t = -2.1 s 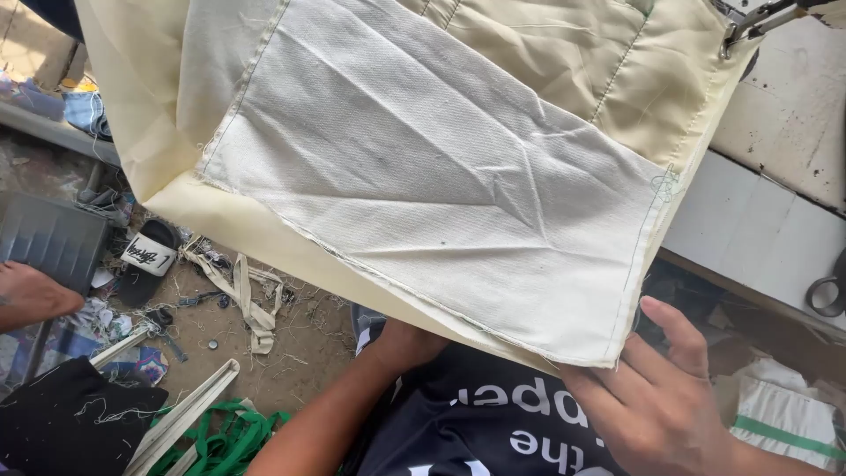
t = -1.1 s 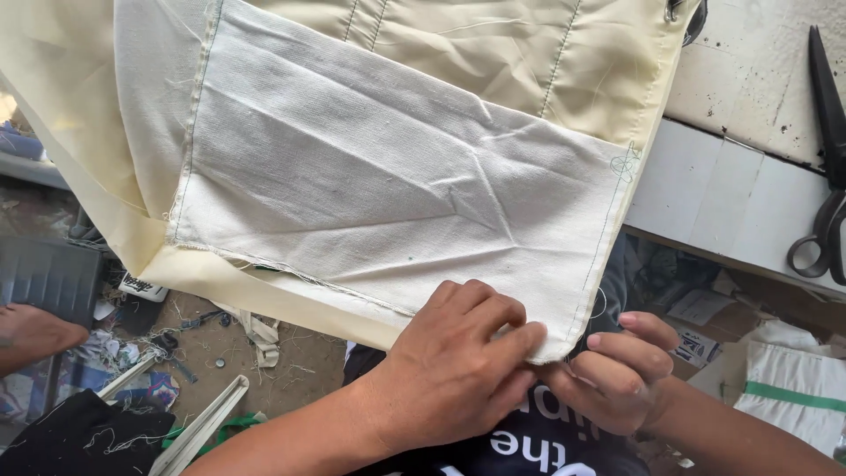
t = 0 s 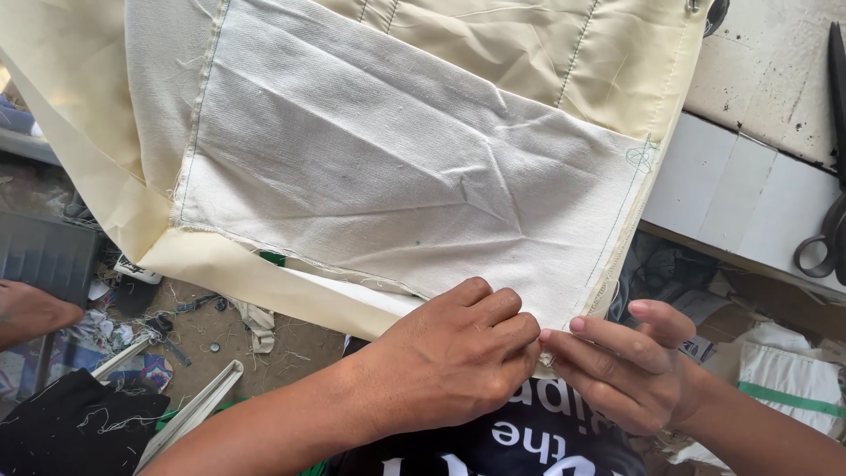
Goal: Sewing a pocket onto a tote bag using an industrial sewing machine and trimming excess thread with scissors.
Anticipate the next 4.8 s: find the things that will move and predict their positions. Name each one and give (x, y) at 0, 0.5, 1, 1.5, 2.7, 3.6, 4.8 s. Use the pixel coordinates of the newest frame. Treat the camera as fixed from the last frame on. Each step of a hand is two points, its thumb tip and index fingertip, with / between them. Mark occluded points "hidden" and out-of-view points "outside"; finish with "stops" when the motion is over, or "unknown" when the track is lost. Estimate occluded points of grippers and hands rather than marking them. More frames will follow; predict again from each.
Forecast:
cream and white tote bag with green handles: (436, 86) (431, 85) (430, 110) (469, 113) (480, 98) (502, 81) outside
left hand: (529, 341)/(509, 354) (529, 344)/(511, 352) (398, 86)/(371, 105) outside outside (587, 188)/(656, 194) (641, 63)/(696, 48)
right hand: (560, 352)/(566, 368) (588, 338)/(571, 361) (583, 368)/(556, 341) (575, 348)/(562, 340) (592, 367)/(583, 354) (585, 341)/(566, 334) (650, 192)/(621, 190)

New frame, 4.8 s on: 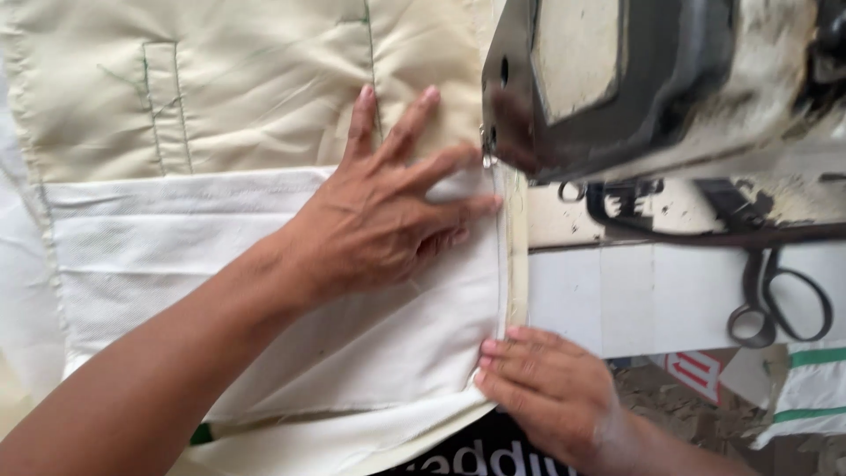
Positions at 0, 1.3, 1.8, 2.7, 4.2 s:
cream and white tote bag with green handles: (264, 178) (176, 54) (216, 38) (228, 49) (221, 67)
left hand: (457, 239)/(505, 203) (471, 119)/(448, 70) (488, 243)/(486, 242) (472, 230)/(470, 240) (493, 220)/(478, 222)
right hand: (495, 394)/(477, 382) (490, 197)/(481, 206) (503, 227)/(495, 225) (511, 241)/(502, 239) (511, 242)/(503, 242)

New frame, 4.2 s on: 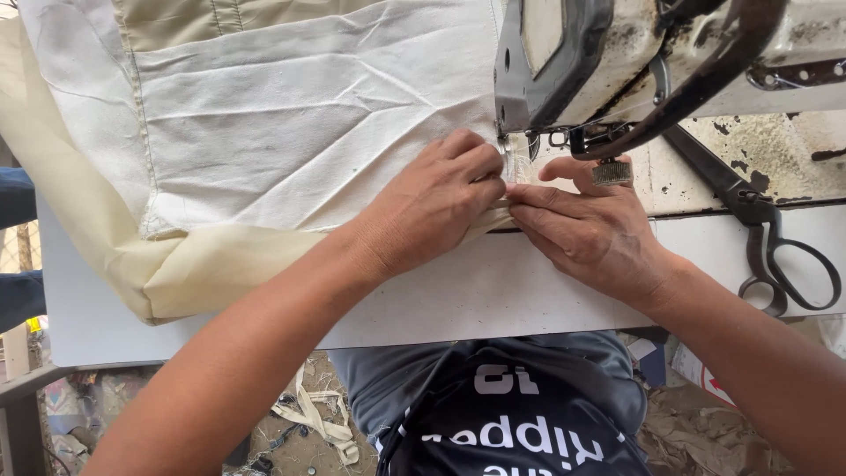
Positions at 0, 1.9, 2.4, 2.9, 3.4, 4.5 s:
cream and white tote bag with green handles: (291, 73) (260, 63) (258, 78) (273, 77) (270, 63) (250, 114)
left hand: (504, 192)/(491, 197) (394, 163)/(411, 122) (377, 292)/(367, 294) (349, 117)/(354, 137) (433, 114)/(467, 92) (477, 160)/(461, 175)
right hand: (521, 216)/(514, 216) (790, 325)/(753, 308) (408, 234)/(379, 224) (436, 300)/(456, 271) (405, 277)/(425, 196) (475, 223)/(462, 219)

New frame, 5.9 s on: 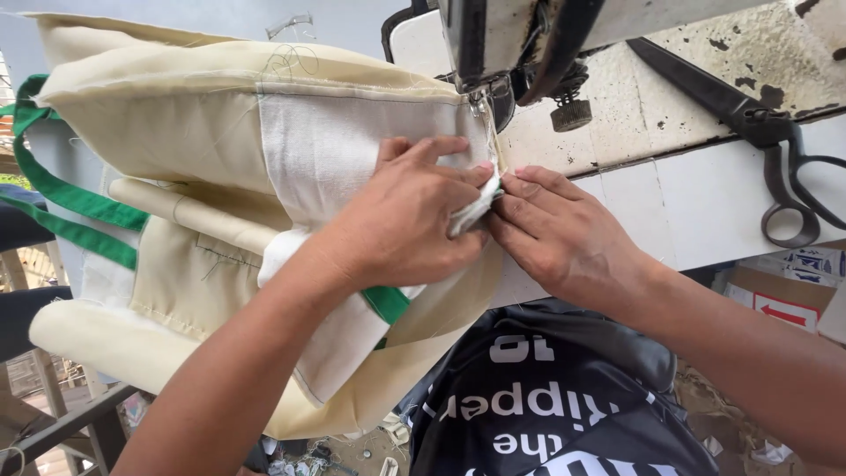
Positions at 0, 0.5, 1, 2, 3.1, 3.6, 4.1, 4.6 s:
cream and white tote bag with green handles: (264, 212) (264, 218) (269, 214) (267, 223) (267, 219) (273, 231) (256, 257) (256, 289)
left hand: (466, 237)/(445, 246) (457, 222)/(458, 222) (458, 219)/(468, 215) (450, 220)/(474, 197) (452, 215)/(456, 218) (456, 205)/(469, 185) (331, 366)/(305, 371) (400, 473)/(362, 447)
right hand: (501, 217)/(479, 207) (498, 213)/(484, 211) (510, 205)/(496, 192) (496, 161)/(515, 138) (502, 195)/(488, 140) (518, 205)/(511, 176) (445, 327)/(447, 339) (413, 393)/(415, 401)

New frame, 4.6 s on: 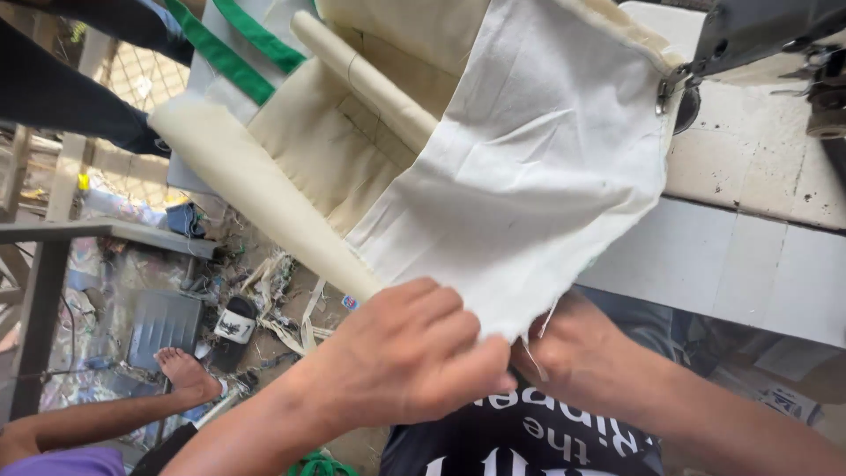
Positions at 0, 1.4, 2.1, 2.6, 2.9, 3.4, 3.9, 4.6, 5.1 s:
cream and white tote bag with green handles: (423, 152) (405, 152) (420, 148) (407, 151) (413, 142) stops
large black scissors: (838, 159) (838, 159) (838, 159) (703, 383) (624, 416) (647, 432) (642, 430) (701, 394) (815, 325)
left hand: (509, 371)/(485, 331) (483, 261)/(458, 179) (505, 363)/(525, 366) (527, 316)/(536, 337) (541, 330)/(536, 342) (555, 333)/(548, 341) (587, 314)/(579, 324) (618, 256)/(612, 274) unknown
right hand: (496, 322)/(497, 330) (500, 383)/(501, 383) (814, 215)/outside (694, 356)/(692, 357) (549, 388)/(608, 431) (539, 350)/(596, 394) (525, 367)/(575, 406) (610, 380)/(655, 399) (726, 307)/(761, 334)

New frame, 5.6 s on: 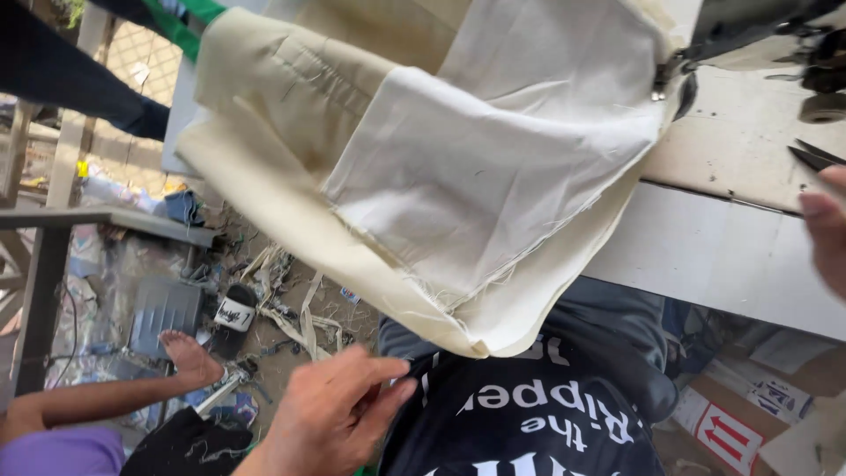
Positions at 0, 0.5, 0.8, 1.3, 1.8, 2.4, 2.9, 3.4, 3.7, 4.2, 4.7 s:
cream and white tote bag with green handles: (410, 126) (412, 126) (398, 134) (394, 148) (389, 160) (396, 137) (412, 152) (435, 158) (445, 143) (434, 145) (433, 151)
left hand: (404, 394)/(404, 377) (472, 375)/(450, 325) (441, 346)/(444, 353) (456, 339)/(440, 340) (466, 399)/(457, 357) (408, 296)/(398, 294) (434, 444)/(444, 435) (575, 249)/(561, 241) (604, 236)/(630, 211) (628, 205)/(633, 163) (614, 236)/(640, 193)

